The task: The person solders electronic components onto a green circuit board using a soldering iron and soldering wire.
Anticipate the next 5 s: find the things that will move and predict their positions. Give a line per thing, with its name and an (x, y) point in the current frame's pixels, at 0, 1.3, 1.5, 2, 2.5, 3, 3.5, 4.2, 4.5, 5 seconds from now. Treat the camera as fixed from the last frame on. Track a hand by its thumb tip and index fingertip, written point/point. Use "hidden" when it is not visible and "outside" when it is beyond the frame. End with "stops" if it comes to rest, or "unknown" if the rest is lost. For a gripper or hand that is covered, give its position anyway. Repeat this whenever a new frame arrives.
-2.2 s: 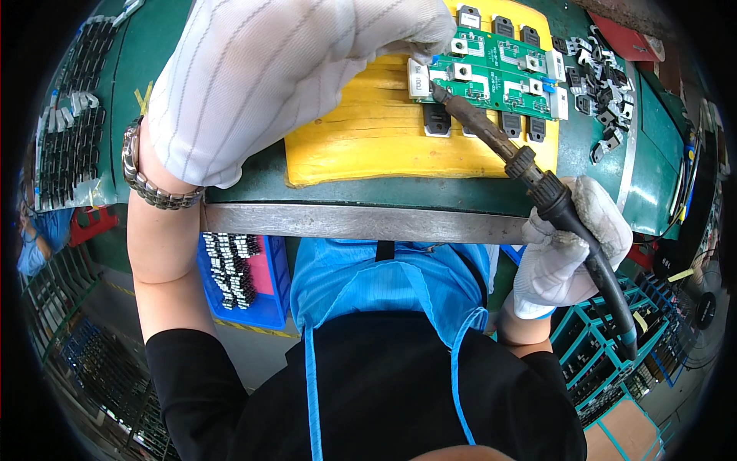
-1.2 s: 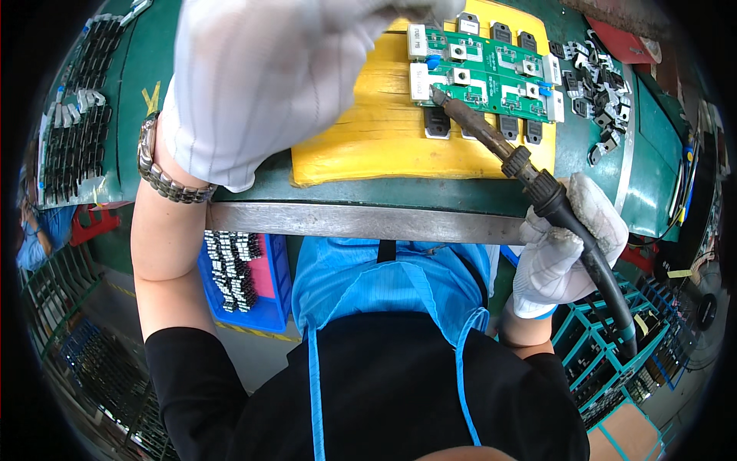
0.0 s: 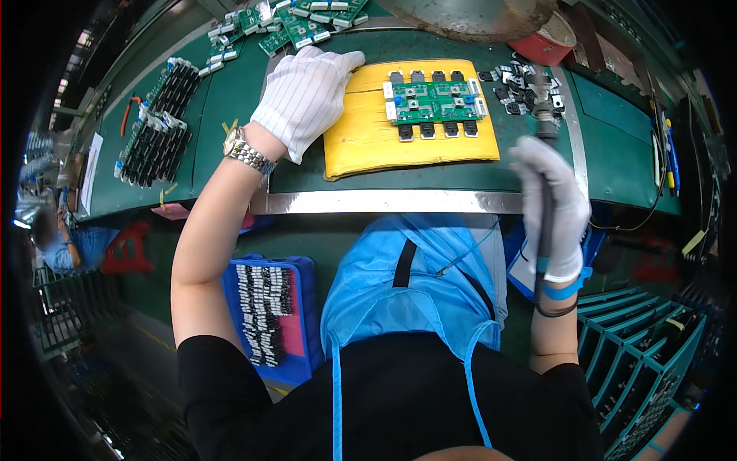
soldering iron with black handle: (546, 138) (487, 186) (525, 160) (507, 103) (527, 116) (535, 139) (489, 170) (481, 121) (475, 120) (483, 121)
thin silver solder wire: (364, 66) (364, 66) (364, 66) (364, 66) (330, 74) (287, 88) (310, 85) (432, 201) (438, 204) (443, 213)
yellow rectangular pad: (409, 118) (403, 158) (405, 155) (396, 132) (419, 114) (419, 122) stops
green circuit board with eight black transistors: (434, 101) (408, 121) (388, 120) (368, 122) (401, 108) stops
left hand: (343, 71)/(356, 56) (349, 71)/(363, 66) (304, 104)/(313, 97) (302, 199)/(301, 188) (291, 90)/(300, 61) (360, 170)/(376, 160) (387, 179)/(404, 170) (382, 188)/(387, 176) (386, 190)/(398, 179) (387, 192)/(388, 178)
right hand: (519, 170)/(530, 142) (446, 254)/(461, 212) (488, 208)/(502, 179) (493, 148)/(487, 117) (514, 144)/(516, 115) (488, 179)/(520, 158) (459, 217)/(444, 204) (465, 159)/(458, 144) (464, 155)/(456, 138) (466, 159)/(459, 142)

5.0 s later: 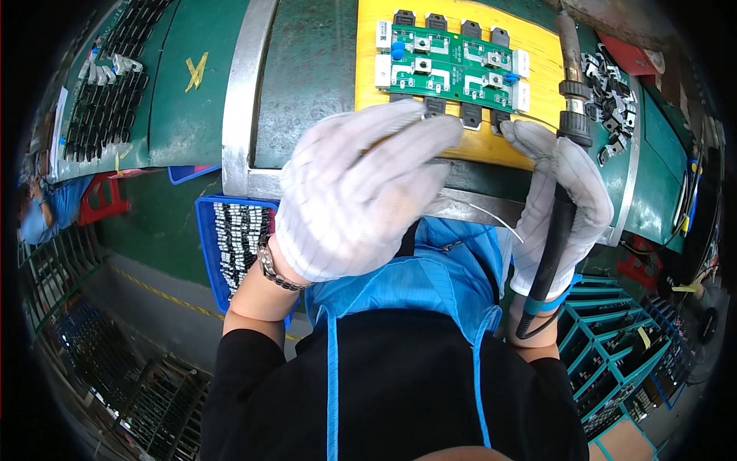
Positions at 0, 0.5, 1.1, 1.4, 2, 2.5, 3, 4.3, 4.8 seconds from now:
soldering iron with black handle: (575, 131) (612, 145) (613, 154) (585, 136) (594, 144) (619, 224) (595, 219) (587, 207) (595, 210)
thin silver solder wire: (478, 209) (405, 155) (464, 224) (460, 206) (476, 99) (489, 70) (490, 84) (504, 97) (500, 96)
yellow rectangular pad: (463, 83) (467, 85) (474, 95) stops
green circuit board with eight black transistors: (455, 67) (455, 68) (469, 82) stops
left hand: (420, 180)/(427, 165) (361, 157)/(369, 141) (420, 206)/(435, 185) (413, 194)/(432, 183) (369, 71)/(378, 53) (416, 49)/(441, 29) (412, 82)/(467, 62) (411, 99)/(467, 73) (413, 95)/(475, 77)
right hand: (536, 168)/(537, 145) (580, 166)/(591, 151) (583, 179)/(587, 171) (547, 169)/(555, 153) (551, 169)/(580, 140) (619, 220)/(641, 206) (586, 234)/(614, 230) (576, 225)/(602, 215) (594, 224)/(621, 222)

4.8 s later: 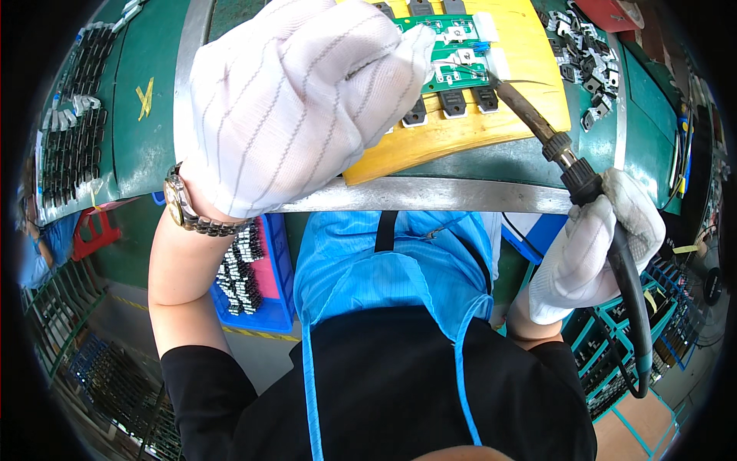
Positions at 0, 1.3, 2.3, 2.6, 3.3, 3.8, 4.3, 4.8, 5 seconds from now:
soldering iron with black handle: (582, 182) (573, 169) (568, 172) (565, 167) (572, 174) (561, 168) (573, 172) (558, 167) (559, 163)
thin silver solder wire: (454, 66) (451, 73) (425, 82) (431, 78) (414, 84) (420, 89) (315, 126) (406, 96) (401, 90)
left hand: (359, 81)/(420, 49) (371, 82)/(432, 60) (344, 111)/(362, 83) (362, 103)/(386, 80) (346, 102)/(372, 74) (351, 105)/(388, 77) (291, 134)/(285, 98) (346, 114)/(368, 89) (345, 108)/(362, 81)
right hand: (582, 198)/(614, 192) (576, 174)/(601, 167) (575, 177)/(596, 171) (585, 178)/(583, 155) (578, 178)/(592, 165) (577, 174)/(586, 158) (577, 178)/(587, 163) (572, 169)/(580, 152) (586, 170)/(588, 147)

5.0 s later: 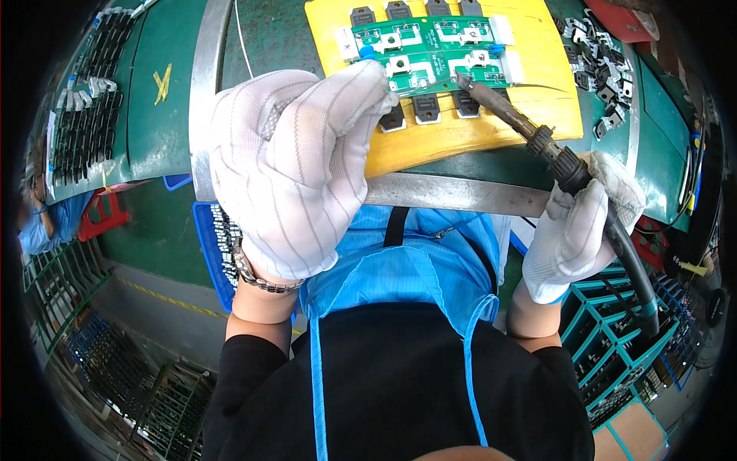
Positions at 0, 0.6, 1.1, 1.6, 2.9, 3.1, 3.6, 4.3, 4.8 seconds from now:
soldering iron with black handle: (570, 171) (580, 176) (559, 170) (562, 171) (559, 172) (556, 170) (572, 177) (550, 170) (543, 173)
thin silver solder wire: (417, 89) (381, 96) (390, 95) (400, 95) (394, 99) (399, 96) (390, 99) (388, 99) (359, 128)
left hand: (361, 103)/(379, 78) (325, 107)/(329, 88) (333, 112)/(347, 88) (345, 115)/(355, 91) (352, 122)/(369, 96) (348, 120)/(372, 89) (334, 117)/(343, 97) (344, 118)/(354, 88) (321, 150)/(325, 127)
right hand: (596, 179)/(600, 156) (599, 181)/(603, 162) (582, 179)/(589, 154) (590, 177)/(594, 152) (567, 180)/(577, 165) (581, 177)/(588, 154) (572, 191)/(583, 173) (557, 186)/(573, 162) (550, 190)/(570, 164)

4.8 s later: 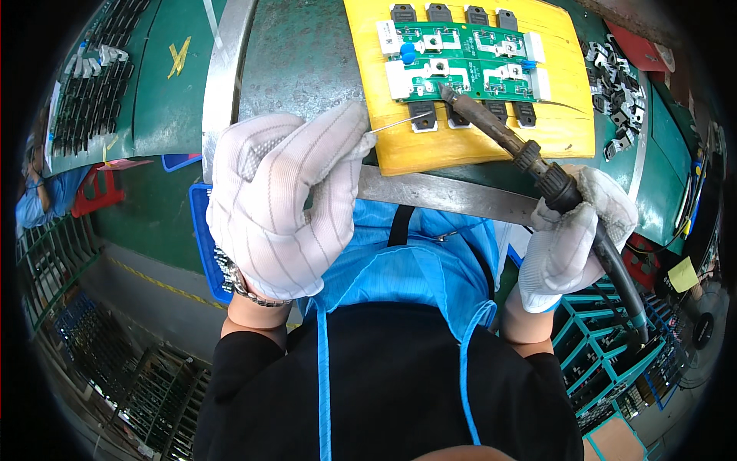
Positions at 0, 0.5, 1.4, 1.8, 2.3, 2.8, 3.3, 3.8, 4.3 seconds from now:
soldering iron with black handle: (557, 188) (549, 186) (543, 186) (555, 192) (537, 185) (538, 187) (567, 188) hidden hidden
thin silver solder wire: (394, 123) (405, 102) (282, 82) (263, 92) (288, 95) (305, 81) (182, 59) outside outside
left hand: (345, 141)/(355, 118) (368, 125)/(384, 102) (374, 131)/(396, 99) (341, 157)/(397, 111) (363, 148)/(417, 113) (370, 140)/(422, 107) (262, 67)/(252, 53) (241, 67)/(249, 16) (248, 65)/(248, 21)
right hand: (564, 205)/(582, 182) (557, 205)/(577, 175) (550, 214)/(572, 179) (565, 221)/(578, 185) (534, 218)/(558, 176) (532, 218)/(558, 178) (567, 206)/(574, 174) (686, 219)/(687, 192) (696, 149)/(709, 144)

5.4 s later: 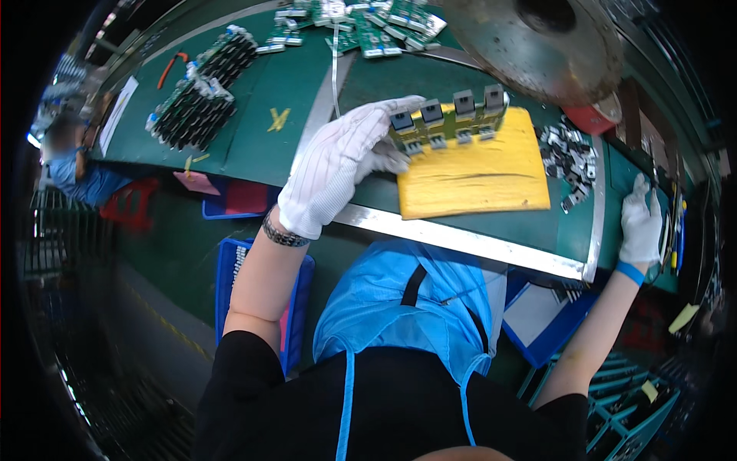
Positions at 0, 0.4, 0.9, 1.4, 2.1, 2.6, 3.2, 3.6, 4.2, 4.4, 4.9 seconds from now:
yellow rectangular pad: (472, 165) (472, 165) (472, 165) (472, 165) (472, 165) (463, 160) (466, 162) (441, 145) (490, 63) stops
green circuit board with eight black transistors: (449, 122) (402, 84) (159, 78) (168, 95) stops
green circuit board without transistors: hidden hidden hidden hidden (413, 19) (411, 26) (387, 115) (391, 75) (377, 139) (413, 169) (469, 191)
left hand: (391, 128)/(400, 112) (344, 112)/(368, 101) (135, 108)/(135, 94) (144, 107)/(147, 94) (398, 33)/(395, 22) (415, 42)/(419, 22) (328, 112)/(345, 102) (312, 80)/(334, 70) (336, 154)/(334, 120) (390, 183)/(389, 151) (451, 234)/(460, 190)
right hand: (651, 195)/(640, 176) (624, 193)/(624, 173) (586, 196)/(588, 178) (581, 197)/(585, 180) (580, 200)/(588, 180) (488, 194)/(549, 148) (510, 201)/(557, 158) (528, 191)/(519, 171) (550, 115)/(550, 108) (538, 115)/(552, 110) (537, 144)/(551, 116)

